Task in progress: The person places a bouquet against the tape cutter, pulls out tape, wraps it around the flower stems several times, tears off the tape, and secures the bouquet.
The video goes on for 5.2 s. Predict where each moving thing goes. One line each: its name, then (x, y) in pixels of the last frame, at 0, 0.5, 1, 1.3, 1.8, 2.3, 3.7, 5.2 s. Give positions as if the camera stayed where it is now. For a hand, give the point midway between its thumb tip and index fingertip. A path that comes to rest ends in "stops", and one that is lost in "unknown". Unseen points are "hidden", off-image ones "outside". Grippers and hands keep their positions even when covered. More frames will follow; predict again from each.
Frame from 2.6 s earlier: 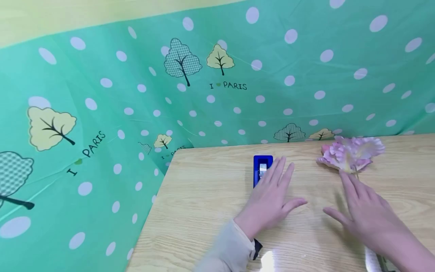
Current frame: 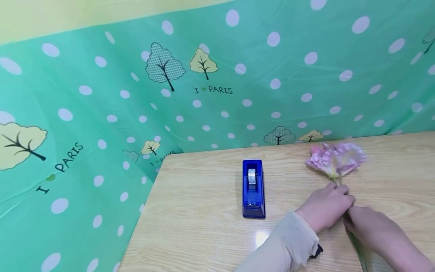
pink artificial flower bouquet: (336, 163) (327, 162) (329, 157) (315, 156) (315, 152) (309, 143) (218, 157) (205, 192)
left hand: (347, 209) (341, 202) (340, 201) (333, 199) (333, 192) (333, 191) (256, 184) (236, 209)
right hand: (344, 217) (350, 224) (351, 225) (345, 221) (343, 216) (338, 208) (273, 204) (268, 223)

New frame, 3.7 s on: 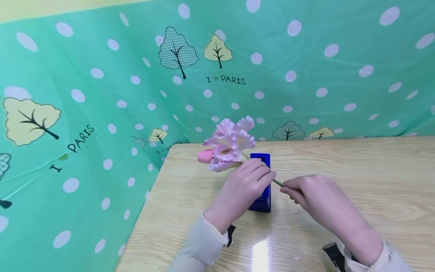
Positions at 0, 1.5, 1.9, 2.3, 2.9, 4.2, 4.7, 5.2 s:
pink artificial flower bouquet: (230, 147) (215, 182) (215, 183) (215, 185) stops
left hand: (267, 176) (245, 200) (246, 202) (244, 204) (244, 205) stops
right hand: (284, 197) (277, 215) (277, 216) (273, 217) (271, 205) (258, 192) stops

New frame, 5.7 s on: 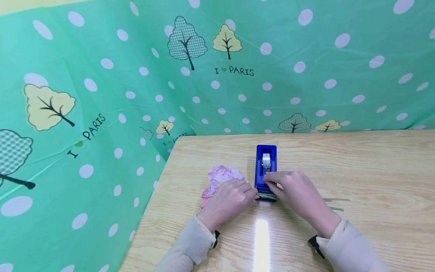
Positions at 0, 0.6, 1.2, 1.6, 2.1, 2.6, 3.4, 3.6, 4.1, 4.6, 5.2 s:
right hand: (264, 184) (263, 191) (262, 196) (262, 198) (261, 200) (260, 201) (261, 198) (261, 198) (261, 198) (263, 197) (267, 199)

